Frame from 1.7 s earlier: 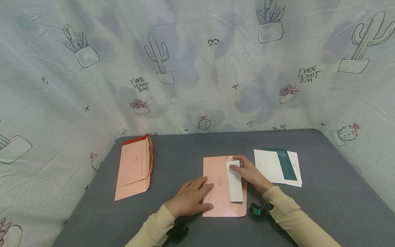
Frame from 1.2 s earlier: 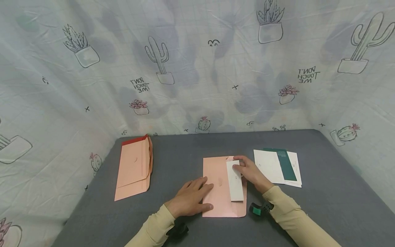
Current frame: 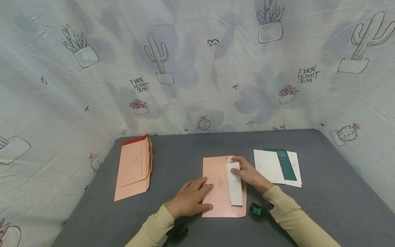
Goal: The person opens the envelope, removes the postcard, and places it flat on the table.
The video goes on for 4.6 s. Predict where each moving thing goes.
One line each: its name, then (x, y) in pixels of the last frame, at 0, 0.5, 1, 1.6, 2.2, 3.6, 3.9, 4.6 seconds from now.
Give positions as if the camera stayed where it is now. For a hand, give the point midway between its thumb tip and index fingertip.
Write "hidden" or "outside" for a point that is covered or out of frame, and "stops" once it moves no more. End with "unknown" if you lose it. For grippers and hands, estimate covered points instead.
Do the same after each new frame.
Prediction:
white postcard: (235, 184) (235, 183) (236, 179) (238, 179) (241, 178) (242, 171) (245, 169) (252, 163)
right hand: (231, 166) (232, 164) (238, 160) (237, 163) (240, 161) (244, 156) (247, 153) (255, 148)

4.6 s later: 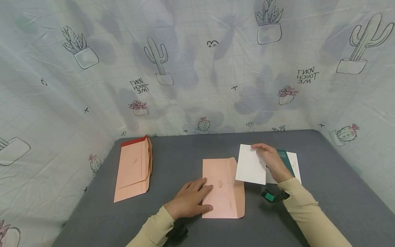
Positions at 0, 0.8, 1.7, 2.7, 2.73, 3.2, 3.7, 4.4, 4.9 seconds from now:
white postcard: (251, 164) (257, 163) (259, 167) (259, 172) stops
right hand: (254, 149) (261, 148) (261, 154) (261, 159) (261, 159) (259, 159) (247, 156) (238, 161) (235, 166)

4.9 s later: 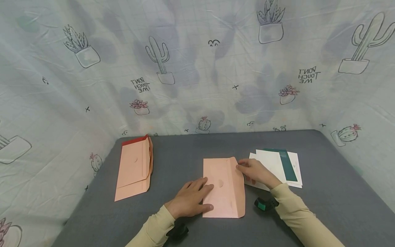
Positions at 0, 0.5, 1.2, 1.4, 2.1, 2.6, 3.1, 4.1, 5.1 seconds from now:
pink envelope: (222, 187) (222, 187) (221, 179) (221, 174) (220, 164) (215, 157) (211, 154) (145, 155) (123, 176)
right hand: (236, 166) (234, 170) (236, 162) (237, 158) (240, 152) (233, 157) (224, 170) (223, 173) (222, 176)

